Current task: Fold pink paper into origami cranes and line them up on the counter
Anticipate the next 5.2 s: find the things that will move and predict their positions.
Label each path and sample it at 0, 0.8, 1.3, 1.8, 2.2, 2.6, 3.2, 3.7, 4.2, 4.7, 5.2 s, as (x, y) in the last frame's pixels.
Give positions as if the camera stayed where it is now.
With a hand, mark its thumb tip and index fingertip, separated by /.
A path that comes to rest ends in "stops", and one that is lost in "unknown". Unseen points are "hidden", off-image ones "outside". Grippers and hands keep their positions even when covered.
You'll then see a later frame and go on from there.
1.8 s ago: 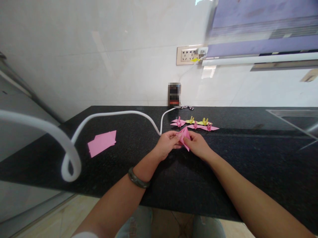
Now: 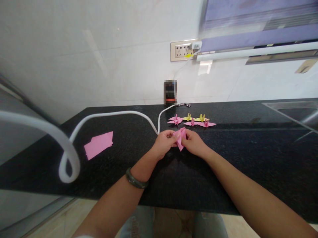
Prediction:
right hand: (181, 138)/(179, 139) (185, 128)/(183, 132) (184, 129)/(182, 134) (179, 135)/(177, 134) (181, 132)/(179, 135) (181, 135)/(178, 134) (181, 133)/(179, 133) (182, 133)/(180, 134) (183, 133)/(182, 135) (183, 134)/(179, 133) (182, 132)/(180, 132)

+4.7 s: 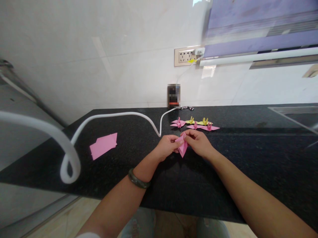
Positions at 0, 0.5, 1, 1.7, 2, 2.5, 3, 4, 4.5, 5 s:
partly folded pink origami paper: (182, 144) (180, 141) (178, 137) (176, 135) (176, 133) (177, 134) (175, 134) (177, 136) (180, 141) (179, 142)
left hand: (184, 141)/(184, 143) (181, 138)/(183, 139) (178, 134)/(179, 134) (176, 134)/(175, 133) (176, 134)/(177, 135) (178, 134)/(177, 137) (176, 134)/(175, 136) (179, 137)/(178, 137) (182, 138)/(181, 139) (183, 140)/(182, 141)
right hand: (185, 137)/(182, 137) (185, 135)/(182, 136) (182, 138)/(184, 143) (180, 139)/(177, 140) (178, 142)/(177, 141) (179, 141)/(179, 141) (178, 143)/(177, 144) (179, 141)/(177, 143) (184, 136)/(186, 129) (180, 138)/(178, 136)

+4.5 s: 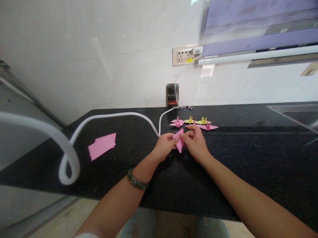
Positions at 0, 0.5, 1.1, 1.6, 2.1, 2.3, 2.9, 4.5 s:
right hand: (183, 135)/(185, 129) (179, 138)/(177, 136) (179, 137)/(178, 136) (179, 138)/(177, 136) (181, 138)/(178, 136) (180, 138)/(179, 136) (180, 138)/(180, 138) (184, 138)/(182, 139)

